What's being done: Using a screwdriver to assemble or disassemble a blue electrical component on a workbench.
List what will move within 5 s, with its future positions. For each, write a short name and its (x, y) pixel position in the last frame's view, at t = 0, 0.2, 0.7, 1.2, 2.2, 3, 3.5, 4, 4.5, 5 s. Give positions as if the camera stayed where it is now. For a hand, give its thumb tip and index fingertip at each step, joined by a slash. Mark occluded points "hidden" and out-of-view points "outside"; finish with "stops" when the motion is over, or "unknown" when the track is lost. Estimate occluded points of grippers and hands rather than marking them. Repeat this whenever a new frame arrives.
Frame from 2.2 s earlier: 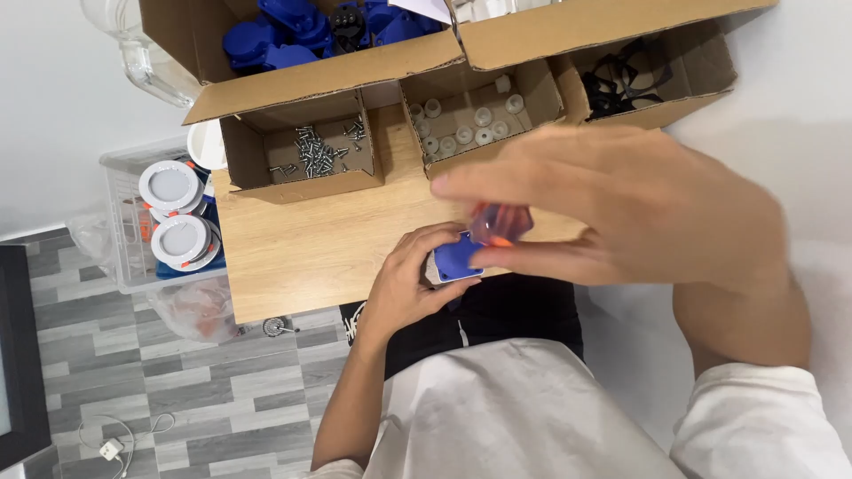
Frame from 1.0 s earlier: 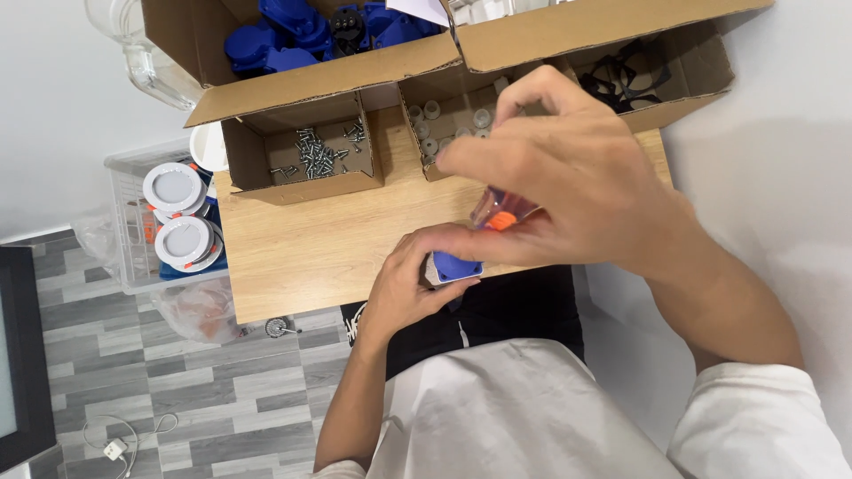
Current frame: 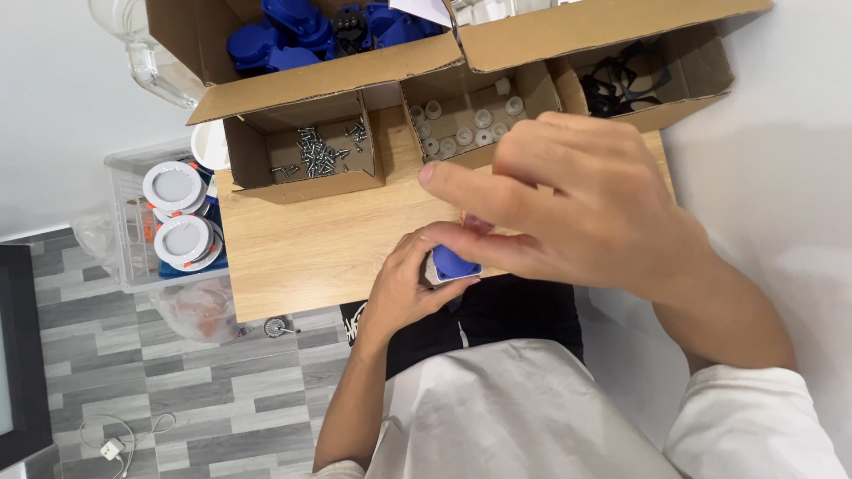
orange-handled screwdriver: (477, 222) (476, 209) (490, 215) (528, 219) (388, 121) (543, 228) (542, 249) (543, 264) (550, 274) (615, 286)
small silver screw: hidden hidden hidden hidden hidden (392, 226) (401, 258) (399, 272) (401, 283) (458, 313)
left hand: (477, 279)/(455, 233) (477, 283)/(460, 236) (476, 285)/(459, 238) (474, 284)/(455, 239) (471, 276)/(454, 228) (397, 254)/(380, 214) (402, 270)/(398, 253) (399, 282)/(394, 273) (401, 289)/(396, 284) (467, 334)/(456, 312)
right hand: (430, 219)/(432, 183) (476, 254)/(419, 163) (493, 217)/(475, 186) (508, 236)/(511, 202) (400, 134)/(405, 90) (611, 231)/(637, 218) (609, 253)/(635, 235) (608, 273)/(638, 252) (611, 286)/(646, 266) (672, 298)/(729, 241)

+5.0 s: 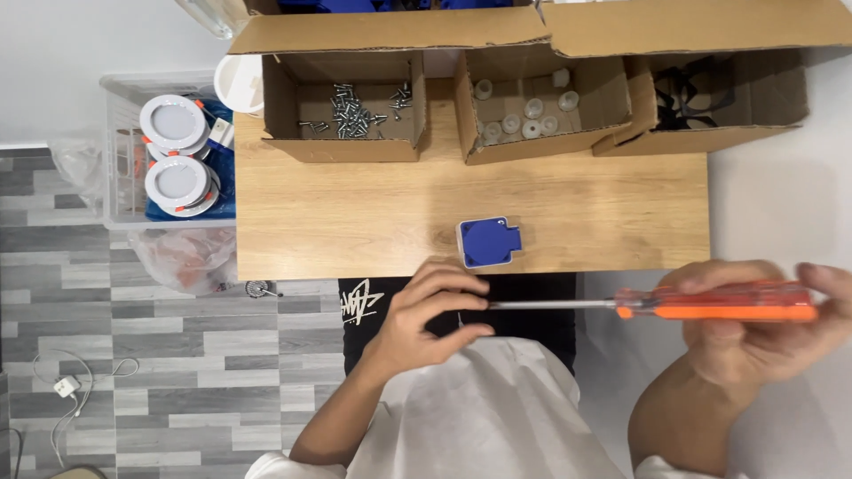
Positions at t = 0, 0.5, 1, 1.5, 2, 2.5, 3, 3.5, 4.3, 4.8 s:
orange-handled screwdriver: (659, 305) (671, 263) (628, 259) (615, 259) (607, 269) (611, 290) (605, 278) (605, 276) (603, 291) (588, 278)
small silver screw: (485, 306) (512, 257) stops
left hand: (494, 330)/(486, 305) (525, 282)/(513, 235) (518, 261)/(514, 233) stops
right hand: (720, 326)/(798, 279) (697, 278)/(796, 203) (557, 268)/(663, 268) (654, 279)/(655, 216) (531, 273)/(602, 228) (630, 303)/(602, 268) (519, 322)/(615, 237) (559, 316)/(593, 247) (557, 324)/(589, 257) (602, 288)/(576, 265)

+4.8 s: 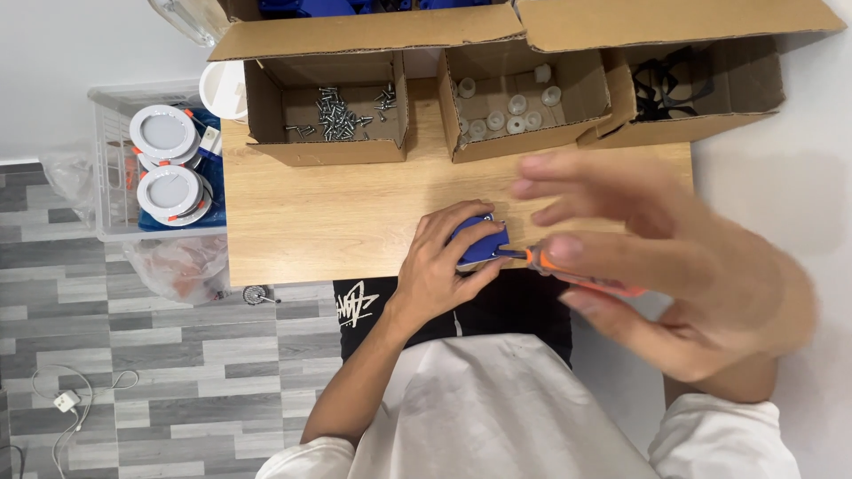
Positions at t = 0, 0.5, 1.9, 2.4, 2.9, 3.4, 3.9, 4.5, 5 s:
orange-handled screwdriver: (566, 270) (576, 254) (577, 285) (566, 295) (563, 268) (657, 273) (456, 98) (438, 93) (525, 127)
left hand: (509, 258)/(498, 226) (509, 259)/(499, 227) (506, 257)/(497, 227) (506, 261)/(496, 226) (509, 258)/(495, 223) (509, 258)/(493, 225) (507, 257)/(493, 225) (507, 259)/(493, 225) (475, 260)/(454, 210)
right hand: (581, 280)/(551, 258) (514, 259)/(570, 207) (614, 277)/(558, 281) (557, 282)/(540, 285) (510, 293)/(546, 246) (641, 320)/(623, 238) (459, 112)/(474, 72) (446, 102)/(458, 69) (559, 135)/(622, 124)

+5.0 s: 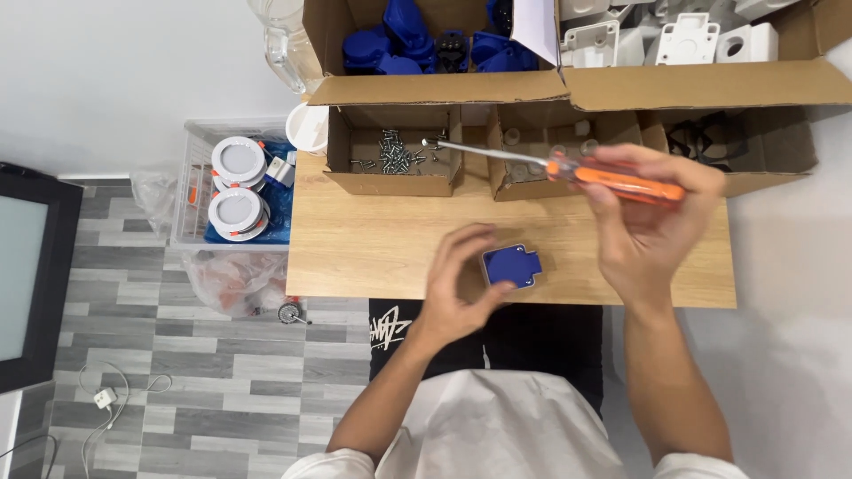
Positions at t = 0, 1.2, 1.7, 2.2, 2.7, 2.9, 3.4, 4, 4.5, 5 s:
orange-handled screwdriver: (566, 170) (588, 281) (577, 289) (567, 297) (555, 338) (499, 330) (427, 332) (444, 290) (482, 310) (499, 287)
small silver screw: (426, 142) (439, 250) (432, 254) (421, 274) (460, 371) (470, 367) (501, 353) (496, 286) hidden hidden
left hand: (512, 286)/(496, 240) (422, 251)/(428, 243) (423, 255)/(429, 249) (418, 273)/(425, 270) (464, 349)/(455, 298) (496, 380)/(487, 309) (436, 347)/(388, 301) (456, 310)/(432, 258) (470, 299)/(504, 278) (548, 304)/(472, 261)
right hand: (596, 179)/(652, 172) (633, 300)/(684, 292) (619, 312)/(671, 307) (608, 317)/(652, 328) (567, 344)/(596, 288) (476, 355)/(495, 297) (512, 301)/(505, 229) (509, 292)/(504, 244) (505, 295)/(504, 245) (515, 289)/(506, 242)

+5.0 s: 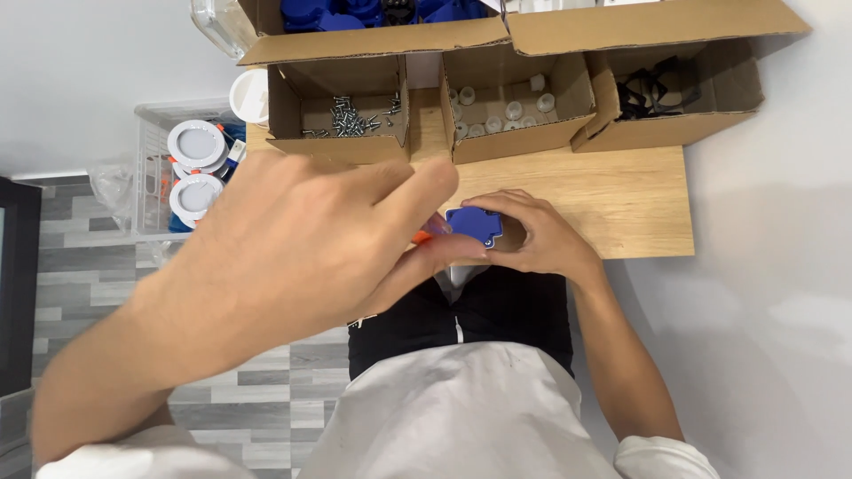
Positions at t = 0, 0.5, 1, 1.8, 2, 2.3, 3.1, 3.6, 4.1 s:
orange-handled screwdriver: (430, 232) (452, 214) (475, 196) (458, 252) (458, 248) (458, 241) (458, 222) (462, 224) (467, 225)
blue and white electrical socket: (474, 226) (481, 229) (487, 232) (480, 225) (483, 228) (476, 210) (485, 245) (475, 232) hidden
left hand: (483, 246)/(399, 205) (410, 239)/(463, 270) (435, 240)/(479, 224) (487, 266)/(430, 215) (482, 264)/(450, 226) (390, 241)/(472, 263) (400, 242)/(475, 246) (495, 223)/(437, 183) (400, 238)/(501, 258)
right hand: (477, 251)/(466, 204) (477, 255)/(472, 211) (472, 258)/(482, 228) (476, 252)/(468, 204) (473, 254)/(468, 209) (474, 260)/(470, 202) (474, 259)/(470, 204) (469, 262)/(464, 209) (478, 251)/(473, 213)

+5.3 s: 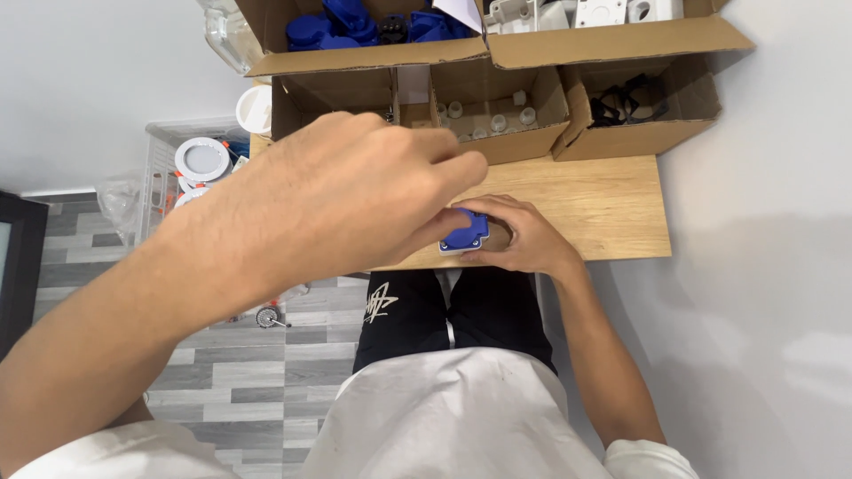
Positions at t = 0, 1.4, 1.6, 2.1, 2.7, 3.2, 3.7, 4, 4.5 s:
orange-handled screwdriver: hidden hidden hidden (435, 207) (459, 223) (437, 263) (397, 271) (253, 164) (281, 93)
blue and white electrical socket: (465, 233) (466, 236) (471, 233) (458, 215) (454, 230) stops
left hand: (456, 204)/(422, 191) (472, 208)/(422, 188) (460, 229)/(436, 206) (412, 209)/(464, 227) (452, 249)/(483, 224) (414, 257)/(475, 260) (370, 269)/(450, 273) (226, 189)/(146, 111) (297, 97)/(247, 62)
right hand: (458, 260)/(452, 209) (461, 261)/(453, 206) (462, 261)/(458, 212) (462, 261)/(456, 208) (465, 259)/(462, 222) (462, 263)/(453, 209) stops

